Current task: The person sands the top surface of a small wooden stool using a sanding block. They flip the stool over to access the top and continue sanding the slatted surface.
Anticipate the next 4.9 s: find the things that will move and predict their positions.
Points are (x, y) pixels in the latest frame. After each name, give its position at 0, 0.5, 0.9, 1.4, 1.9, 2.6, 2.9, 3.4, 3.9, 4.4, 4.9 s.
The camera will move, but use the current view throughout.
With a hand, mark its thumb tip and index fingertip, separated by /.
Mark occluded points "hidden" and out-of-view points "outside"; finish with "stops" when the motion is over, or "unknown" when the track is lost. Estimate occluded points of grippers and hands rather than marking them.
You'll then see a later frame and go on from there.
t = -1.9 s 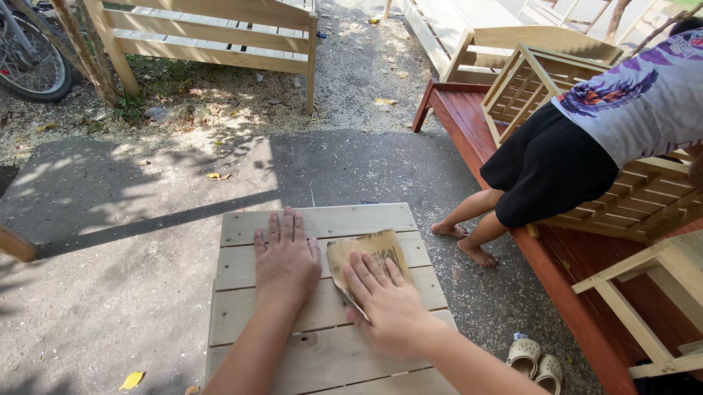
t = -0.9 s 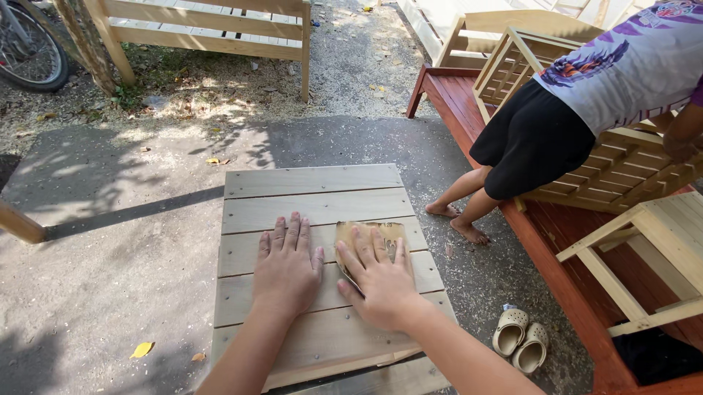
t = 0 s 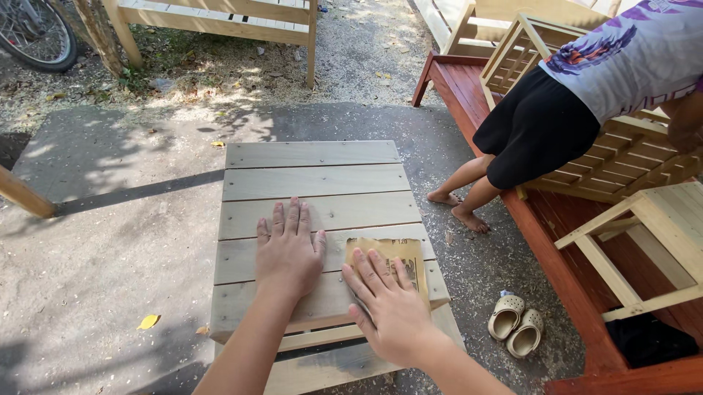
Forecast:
sandpaper sheet with tan backing: (387, 272) (388, 272) (376, 246) (367, 223) (362, 192) (368, 226) (375, 222) (386, 257) (386, 268) (377, 189) (385, 178)
right hand: (351, 307)/(345, 263) (359, 303)/(355, 262) (346, 279)/(337, 242) (337, 249)/(335, 213) (325, 214)/(326, 182) (340, 259)/(337, 222) (346, 246)/(339, 214) (358, 292)/(353, 252) (357, 305)/(352, 264) (358, 232)/(357, 199) (338, 190)/(372, 162)

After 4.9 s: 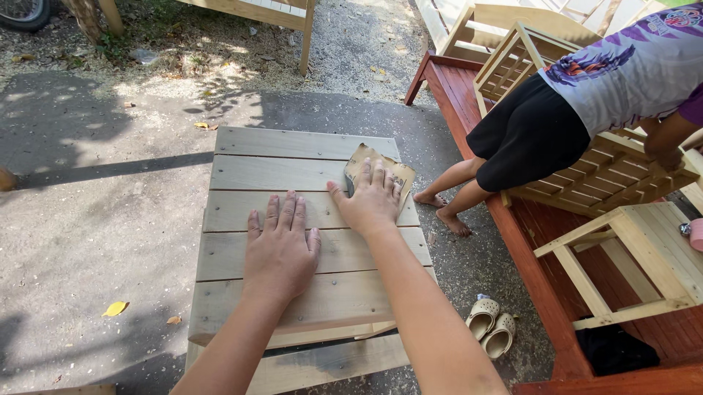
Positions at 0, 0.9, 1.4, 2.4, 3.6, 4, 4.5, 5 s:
sandpaper sheet with tan backing: (380, 178) (393, 195) (388, 164) (405, 238) (396, 224) (389, 194) (412, 230) (370, 271)
small slatted wooden stool: (311, 222) (302, 223) (302, 224) (297, 225) (297, 227) (297, 226) (306, 223) (315, 224)
left hand: (313, 230)/(296, 196) (308, 231)/(291, 196) (307, 232)/(290, 197) (299, 231)/(283, 192) (296, 233)/(279, 195) (293, 228)/(276, 194) (305, 246)/(289, 210) (294, 272)/(282, 229)
right hand: (331, 186)/(368, 160) (381, 251)/(385, 215) (370, 177)/(390, 154) (385, 272)/(390, 231) (388, 249)/(389, 214) (379, 228)/(385, 194) (382, 248)/(399, 216) (328, 284)/(340, 246)

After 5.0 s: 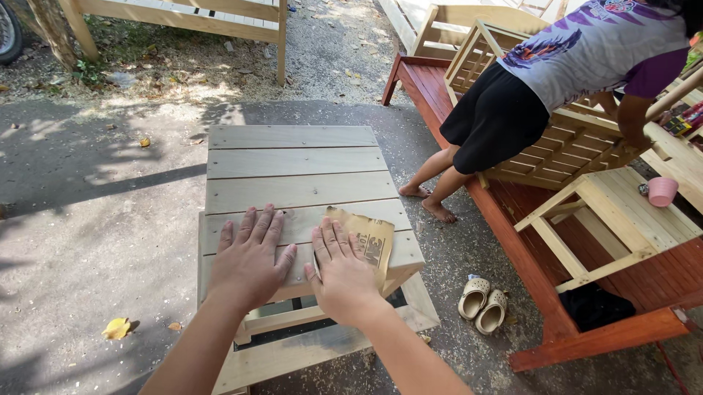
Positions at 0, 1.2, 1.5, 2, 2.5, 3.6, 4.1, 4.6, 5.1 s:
sandpaper sheet with tan backing: (358, 244) (391, 254) (414, 244) (419, 244) (369, 264) (309, 197) (256, 233) (248, 229) (251, 255)
small slatted wooden stool: (304, 205) (305, 207) (306, 208) (304, 208) (306, 206) (301, 206) (285, 202) (285, 206) (287, 209)
left hand: (289, 248)/(274, 212) (287, 243)/(277, 209) (286, 243)/(276, 209) (286, 242)/(276, 209) (285, 243)/(274, 209) (290, 192)/(302, 191) (303, 234)/(292, 205) (296, 224)/(284, 196) (304, 257)/(293, 225)
right hand: (321, 259)/(329, 225) (355, 268)/(369, 232) (382, 260)/(380, 221) (394, 264)/(398, 226) (348, 287)/(343, 246) (334, 215)/(328, 192) (337, 218)/(336, 192) (331, 223)/(334, 195) (323, 220)/(331, 190)

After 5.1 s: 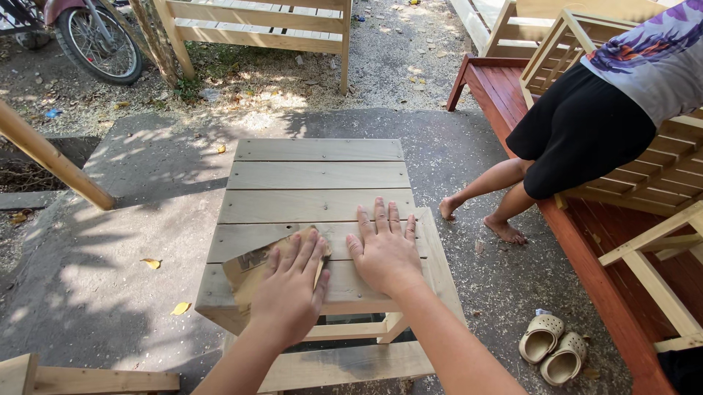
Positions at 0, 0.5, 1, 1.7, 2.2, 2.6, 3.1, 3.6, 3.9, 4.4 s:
sandpaper sheet with tan backing: (272, 268) (274, 287) (276, 275) (284, 246) (298, 234) (285, 240) (294, 237) (288, 252) (289, 230) (275, 243)
left hand: (325, 275)/(318, 240) (329, 297)/(327, 256) (329, 287)/(324, 247) (333, 255)/(333, 226) (330, 247)/(341, 221) (316, 260)/(331, 224) (329, 254)/(335, 219) (326, 265)/(335, 231) (326, 242)/(331, 211) (314, 254)/(317, 220)
right hand: (350, 237)/(363, 206) (345, 236)/(357, 205) (342, 239)/(354, 207) (343, 241)/(353, 209) (345, 243)/(352, 210) (349, 239)/(355, 209) (348, 239)/(352, 209) stops

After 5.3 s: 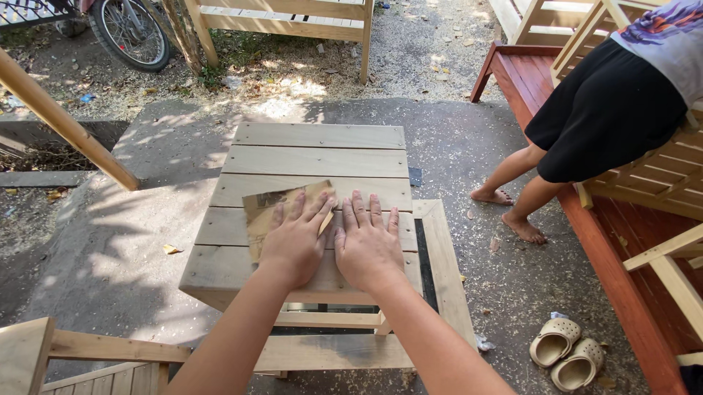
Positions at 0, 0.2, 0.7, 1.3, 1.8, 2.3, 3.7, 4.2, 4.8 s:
sandpaper sheet with tan backing: (287, 217) (271, 276) (270, 270) (271, 260) (253, 267) (244, 266) (237, 205) (212, 221) (221, 227)
small slatted wooden stool: (311, 210) (309, 211) (309, 210) (315, 209) (314, 209) (316, 210) (332, 212) stops
left hand: (325, 231)/(329, 202) (314, 285)/(323, 251) (314, 285)/(324, 247) (310, 269)/(313, 237) (289, 279)/(293, 240) (287, 271)/(295, 234) (248, 224)/(239, 196) (243, 229)/(238, 201) (251, 245)/(247, 213)
right hand: (340, 231)/(348, 199) (338, 232)/(349, 200) (339, 235)/(350, 201) (341, 234)/(348, 199) (343, 235)/(350, 202) (346, 234)/(352, 201) (346, 237)/(361, 202) stops

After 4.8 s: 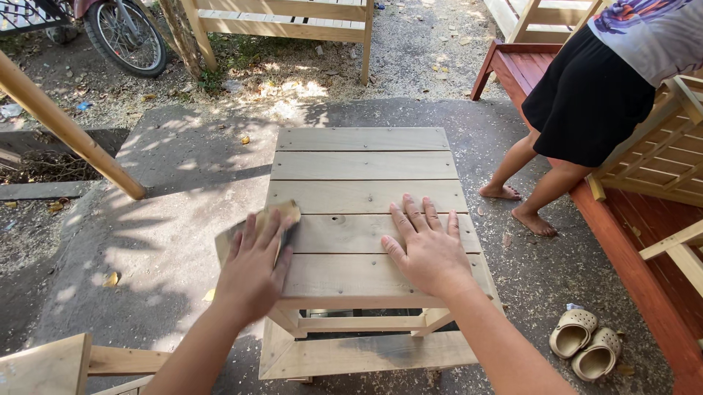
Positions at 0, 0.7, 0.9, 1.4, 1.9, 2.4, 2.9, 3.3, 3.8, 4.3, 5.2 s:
sandpaper sheet with tan backing: (256, 234) (260, 226) (249, 283) (267, 229) (266, 188) (273, 212) (273, 281) (279, 187) (278, 206) (303, 257) (326, 250)
small slatted wooden stool: (368, 215) (365, 215) (366, 215) (367, 213) (369, 220) (367, 219) (363, 215) (367, 215) (363, 214) (361, 210) (358, 204)
left hand: (287, 250)/(280, 218) (301, 233)/(285, 201) (301, 293)/(288, 249) (316, 228)/(306, 193) (306, 178)/(293, 154) (309, 216)/(307, 188) (319, 291)/(326, 248) (322, 182)/(321, 159) (297, 217)/(294, 195) (343, 269)/(341, 240) (359, 257)/(346, 224)
right hand: (385, 241)/(395, 206) (386, 240)/(395, 205) (384, 241)/(394, 206) (385, 243)/(394, 209) (385, 248)/(394, 212) (383, 249)/(391, 211) (381, 245)/(390, 210) (381, 245)/(389, 209) (379, 241)/(388, 207) (376, 237)/(386, 203) (374, 231)/(383, 196)

